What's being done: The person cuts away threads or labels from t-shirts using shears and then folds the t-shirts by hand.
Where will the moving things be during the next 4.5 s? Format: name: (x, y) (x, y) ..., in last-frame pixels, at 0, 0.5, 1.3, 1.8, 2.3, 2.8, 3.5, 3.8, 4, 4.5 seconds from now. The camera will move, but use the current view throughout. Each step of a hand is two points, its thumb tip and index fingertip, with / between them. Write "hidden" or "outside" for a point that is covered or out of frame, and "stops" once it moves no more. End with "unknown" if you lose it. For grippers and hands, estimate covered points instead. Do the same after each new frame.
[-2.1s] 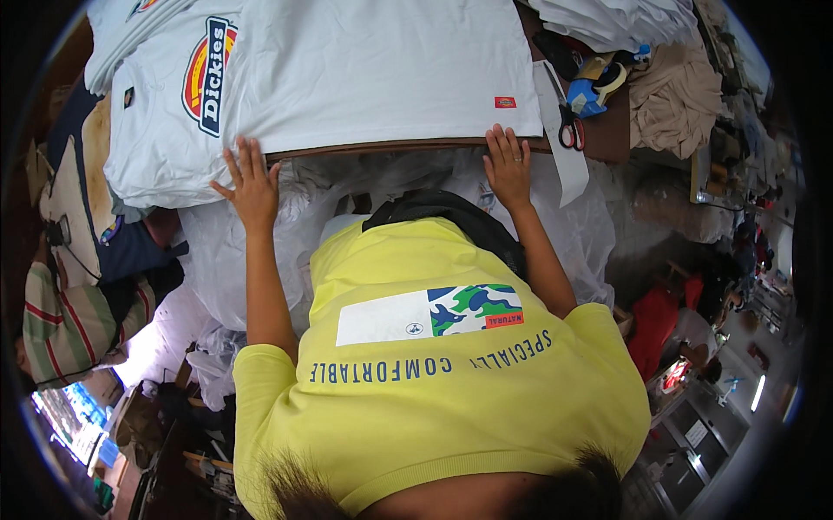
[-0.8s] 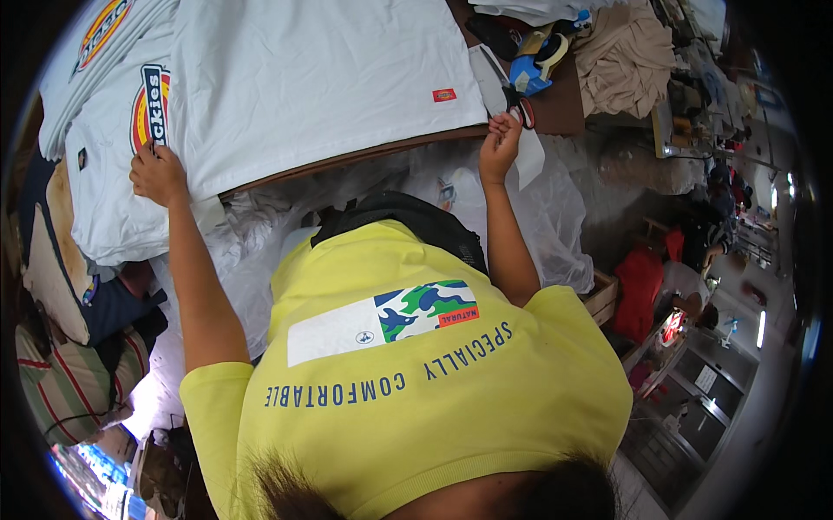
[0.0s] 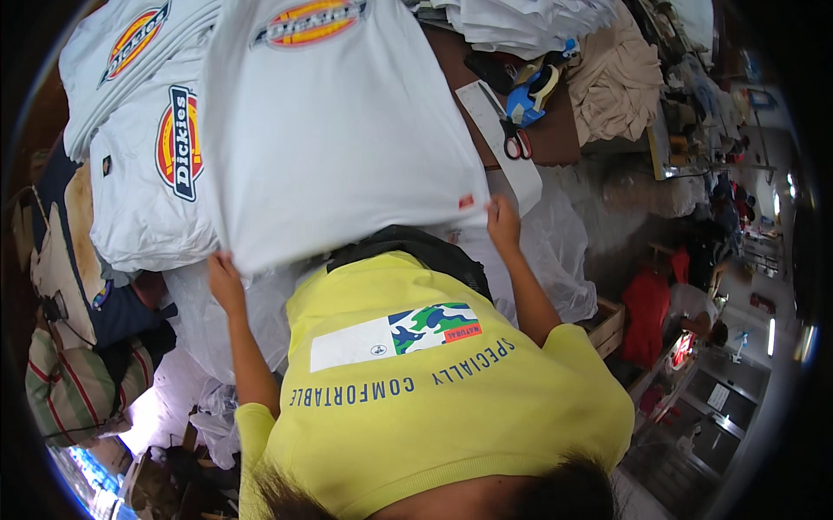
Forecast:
white Dickies tank top: (341, 123) (333, 111) (339, 166) (315, 182) (302, 194) (316, 223) (373, 200) (378, 201) (384, 243) (341, 141)
left hand: (226, 253)/(222, 255) (228, 158)/(207, 147) (243, 193)/(236, 188) (272, 141)/(257, 142) (275, 162)/(268, 166) (233, 217)/(241, 208) (232, 231)/(257, 171) (249, 253)/(250, 188) (178, 290)/(173, 207) (224, 83)/(231, 75)
right hand: (488, 205)/(493, 199) (439, 128)/(452, 124) (452, 133)/(453, 129) (402, 206)/(409, 201) (340, 212)/(336, 214) (389, 213)/(375, 203) (507, 221)/(482, 184) (516, 230)/(489, 192) (577, 235)/(555, 195) (429, 41)/(422, 42)

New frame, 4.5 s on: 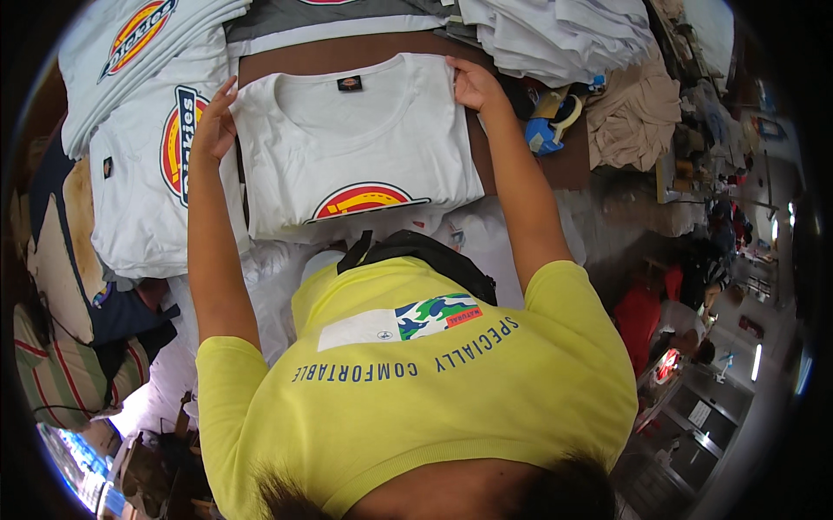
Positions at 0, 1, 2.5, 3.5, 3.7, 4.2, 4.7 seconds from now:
white Dickies tank top: (354, 153) (377, 154) (398, 145) (357, 149) (357, 149) (365, 162) (443, 290)
left hand: (232, 87)/(240, 77) (432, 77)/(436, 91) (415, 55)/(409, 54) (257, 62)/(241, 69) (259, 73)/(248, 73) (239, 153)/(229, 122) (229, 370)/(214, 347)
right hand: (452, 54)/(444, 55) (431, 105)/(427, 97) (499, 196)/(507, 188) (418, 100)/(428, 70) (421, 74)/(430, 48) (482, 89)/(479, 82) (609, 314)/(601, 293)

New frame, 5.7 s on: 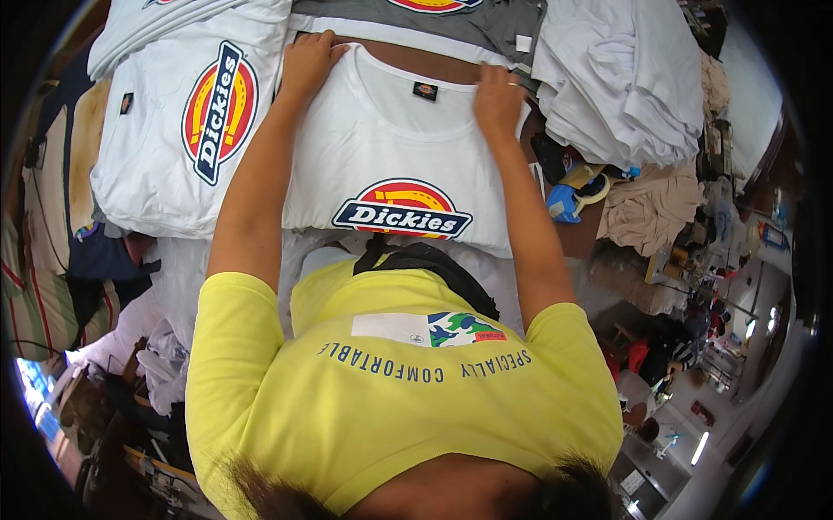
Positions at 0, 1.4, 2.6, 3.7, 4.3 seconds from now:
white Dickies tank top: (401, 166) (389, 172) (413, 180) (398, 165) (398, 169)
left hand: (348, 46)/(333, 42) (310, 234)/(294, 223) (329, 253)/(334, 245) (281, 160)/(268, 151) (330, 60)/(318, 55)
right hand: (473, 83)/(478, 68) (360, 64)/(358, 53) (440, 103)/(444, 91) (479, 147)/(495, 129) (498, 113)/(509, 107)

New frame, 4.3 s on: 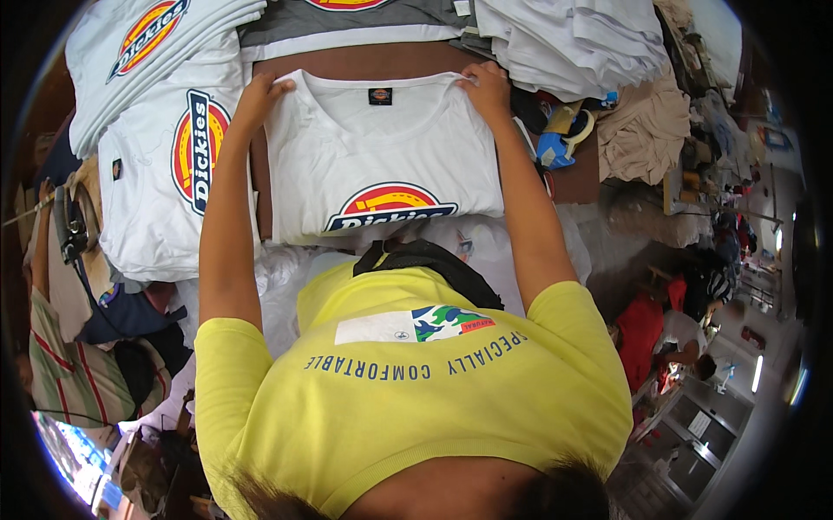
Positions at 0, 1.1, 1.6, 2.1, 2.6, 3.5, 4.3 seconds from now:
left hand: (287, 82)/(276, 80) (340, 166)/(330, 138) (293, 88)/(281, 63) (461, 199)/(471, 162) (447, 176)/(458, 149) (262, 186)/(247, 186) (281, 242)/(276, 236)
right hand: (461, 82)/(469, 72) (403, 171)/(394, 143) (437, 89)/(440, 66) (436, 56)/(442, 52) (430, 46)/(438, 43) (502, 158)/(503, 152) (492, 218)/(497, 209)

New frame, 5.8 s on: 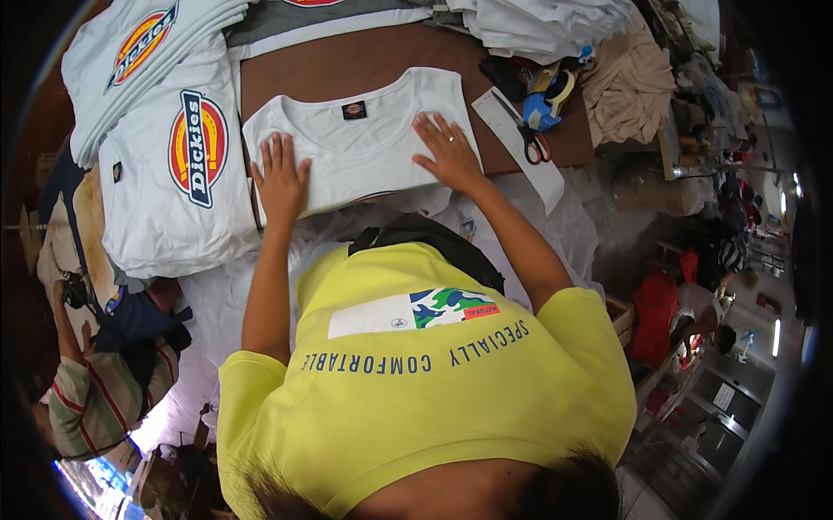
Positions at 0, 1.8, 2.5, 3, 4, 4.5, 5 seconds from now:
white Dickies tank top: (361, 149) outside (363, 125) (348, 107) outside (314, 3) outside
left hand: (303, 160)/(285, 136) (87, 387)/(61, 375) (161, 103)/(190, 90) (197, 184)/(184, 157) unknown

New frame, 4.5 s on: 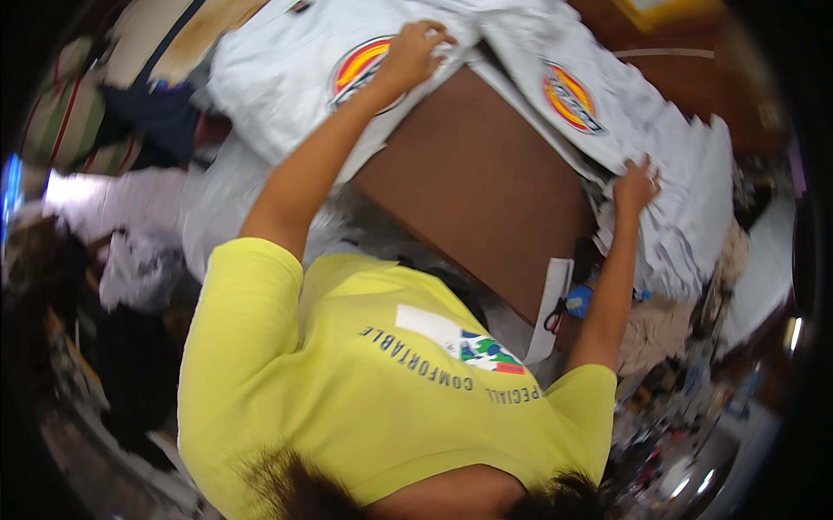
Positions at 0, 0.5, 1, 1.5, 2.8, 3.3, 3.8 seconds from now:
bundle of white shirts: hidden (294, 211) (294, 211) (304, 203) (313, 226) (270, 237) (271, 223)
left hand: (438, 58)/(447, 44) (254, 229)/(244, 233) (221, 225)/(221, 237) (272, 210)/(259, 199) (268, 198)/(259, 197) (288, 268)/(275, 254) (283, 247)/(264, 230)
right hand: (625, 173)/(628, 162) (509, 205)/(511, 185) (514, 207)/(516, 186) (515, 211)/(520, 190) (305, 191)/(300, 176) (213, 196)/(221, 180) (266, 214)/(248, 182)

